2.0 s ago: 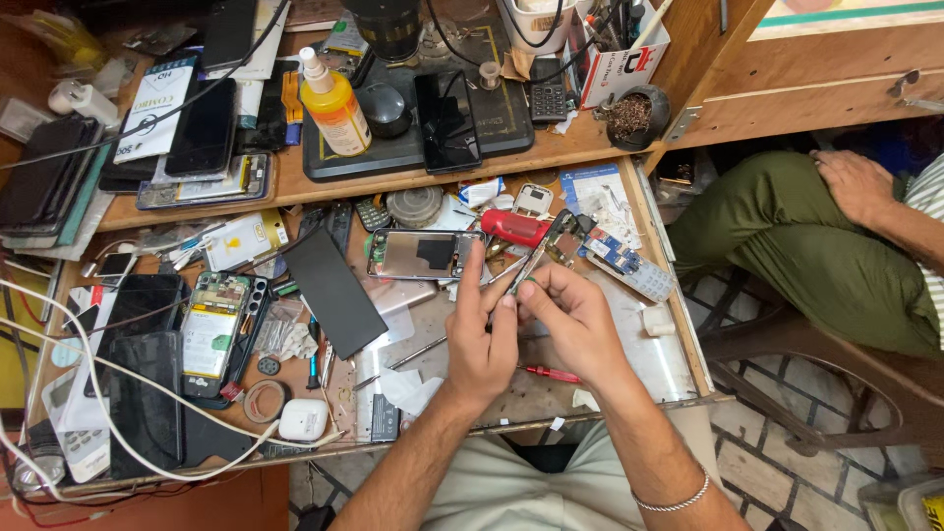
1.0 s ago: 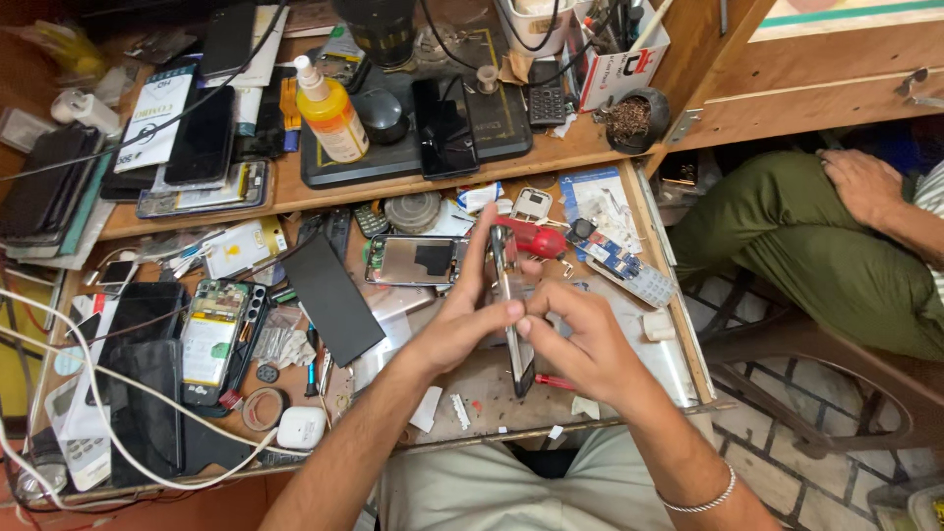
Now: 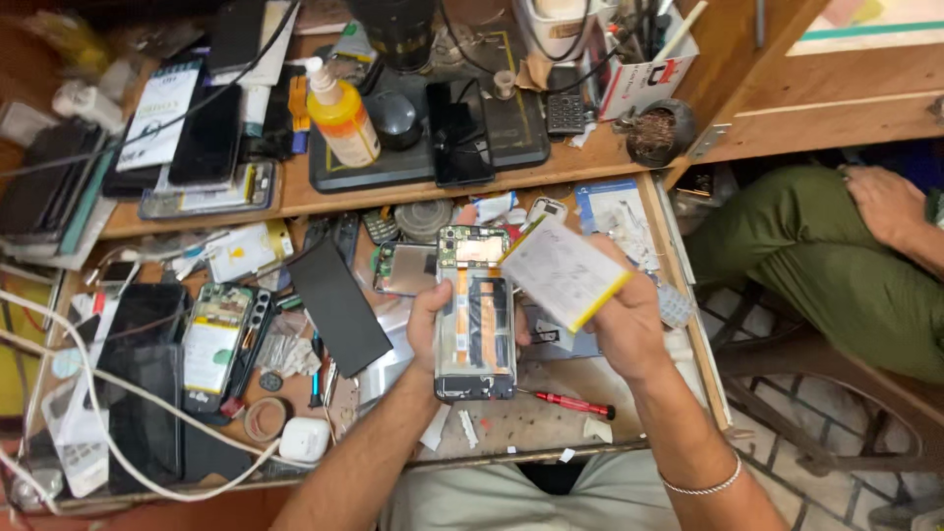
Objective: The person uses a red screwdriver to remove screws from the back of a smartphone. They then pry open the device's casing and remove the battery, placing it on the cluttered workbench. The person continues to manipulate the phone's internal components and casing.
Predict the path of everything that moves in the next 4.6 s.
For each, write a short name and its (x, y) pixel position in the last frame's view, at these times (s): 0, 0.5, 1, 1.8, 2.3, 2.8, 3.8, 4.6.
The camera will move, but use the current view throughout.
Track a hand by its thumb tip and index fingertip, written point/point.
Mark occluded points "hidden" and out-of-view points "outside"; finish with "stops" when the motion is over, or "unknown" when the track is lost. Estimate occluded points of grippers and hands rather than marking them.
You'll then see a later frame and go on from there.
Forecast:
smartphone chassis frame: (475, 313) (482, 300) (427, 265) (472, 266) (492, 272) (480, 266) (425, 251) (512, 298)
white phone battery with yellow edges: (565, 271) (539, 264) (548, 243) hidden hidden hidden (464, 293) (464, 293)
left hand: (444, 286)/(490, 238) (455, 271)/(481, 225) (363, 231)/(432, 200) (417, 228)/(503, 229) (466, 270)/(507, 244) (424, 247)/(504, 240) (358, 219)/(457, 196) (471, 253)/(546, 280)
right hand: (583, 284)/(561, 267) (576, 272)/(579, 261) (562, 259)/(567, 233) (534, 251)/(535, 238) (505, 271)/(521, 276) (491, 374)/(503, 359) (759, 308)/(765, 294) (512, 266)/(521, 258)

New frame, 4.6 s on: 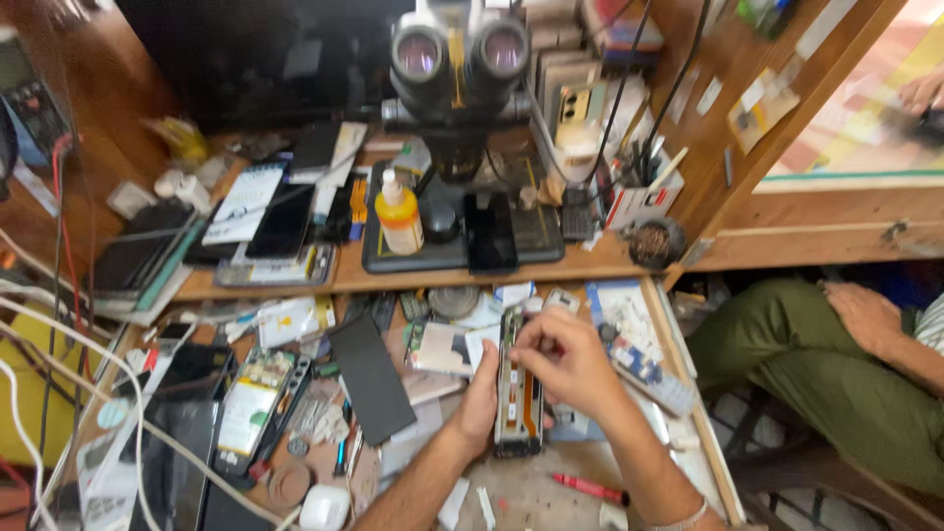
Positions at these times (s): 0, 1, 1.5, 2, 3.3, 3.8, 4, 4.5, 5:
smartphone chassis frame: (518, 383) (514, 370) (514, 377) (509, 368) (478, 338) (485, 340) (483, 340) (475, 336) (502, 338)
phone display panel with flex cable: hidden hidden hidden hidden hidden hidden hidden (470, 338) (491, 343)
left hand: (483, 343)/(547, 370) (481, 344)/(518, 337) (489, 340)/(536, 351) (480, 330)/(529, 339) (484, 342)/(437, 293) (490, 349)/(445, 290) (486, 349)/(442, 289) (477, 345)/(431, 288) (527, 371)/(463, 289)
right hand: (518, 354)/(526, 347) (518, 375)/(532, 370) (521, 363)/(523, 337) (521, 357)/(523, 354) (510, 398)/(509, 366) (521, 394)/(510, 364) (519, 389)/(508, 363) (513, 369)/(508, 351) (534, 363)/(532, 325)

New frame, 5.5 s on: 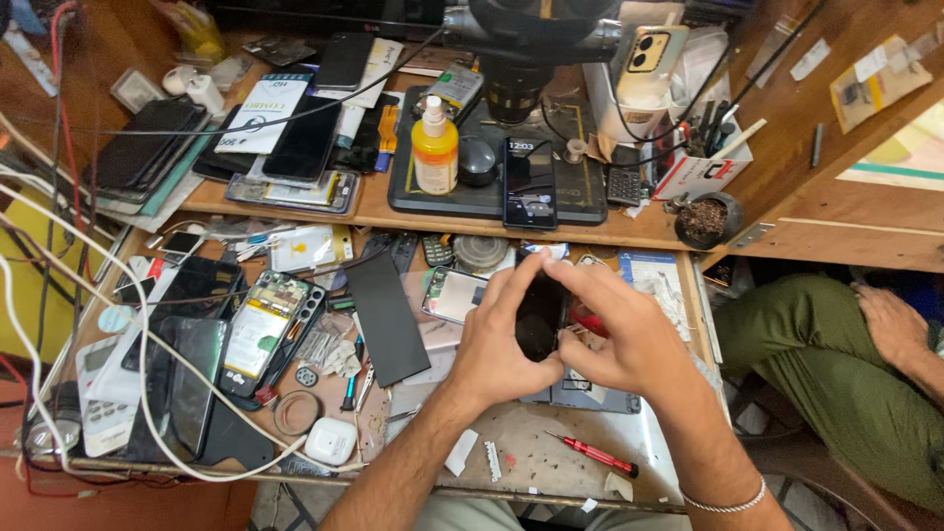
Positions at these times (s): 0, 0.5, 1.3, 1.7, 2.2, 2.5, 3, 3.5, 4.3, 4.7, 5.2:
smartphone chassis frame: (558, 317) (569, 324) (575, 346) (563, 334) (570, 317) (578, 316) (574, 318) (568, 299) (602, 294) (602, 305) (600, 310)
phone display panel with flex cable: (537, 316) (545, 323) (551, 339) (536, 325) (521, 341) (509, 330) (503, 339) (504, 339) (504, 335) (437, 307) (354, 301)
left hand: (557, 353)/(542, 250) (555, 368)/(556, 261) (578, 378)/(554, 275) (571, 363)/(536, 262) (535, 343)/(515, 255) (518, 308)/(532, 275) (479, 278)/(528, 294) (511, 323)/(523, 300) (514, 305)/(524, 299) (441, 285)/(427, 259) (361, 265)/(335, 241)
right hand: (567, 334)/(553, 262) (580, 328)/(569, 271) (581, 303)/(572, 277) (568, 339)/(565, 294) (596, 302)/(599, 268) (610, 293)/(602, 266) (590, 325)/(601, 275) (579, 330)/(602, 283) (608, 313)/(639, 270) (619, 322)/(632, 273) (631, 325)/(631, 276)

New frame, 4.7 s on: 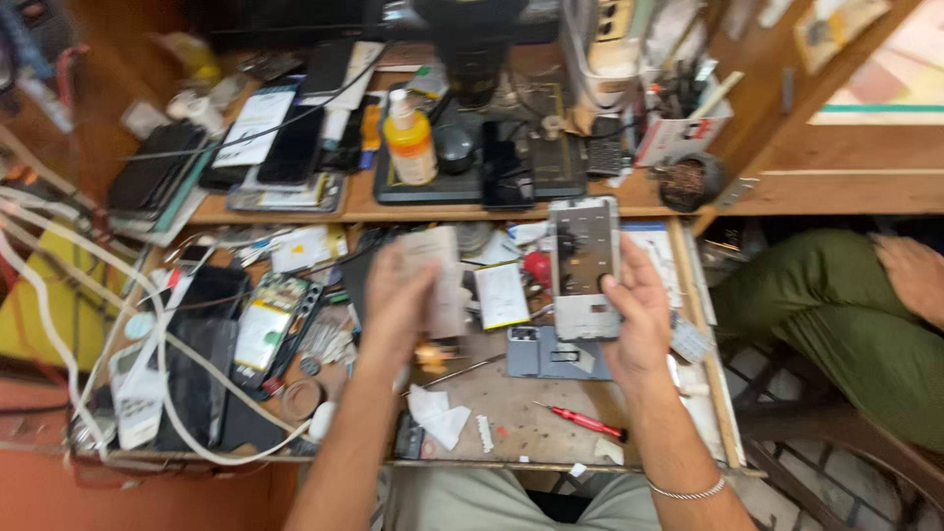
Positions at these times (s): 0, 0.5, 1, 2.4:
smartphone chassis frame: (586, 268) (581, 273) (548, 294) (463, 278)
phone display panel with flex cable: (434, 288) (358, 289) (373, 291) (373, 291)
left hand: (433, 266)/(419, 243) (360, 255)/(335, 235) (523, 255)/(539, 225) (422, 216)/(476, 197)
right hand: (602, 283)/(614, 235) (610, 284)/(610, 237) (578, 304)/(573, 257) (694, 306)/(696, 296)

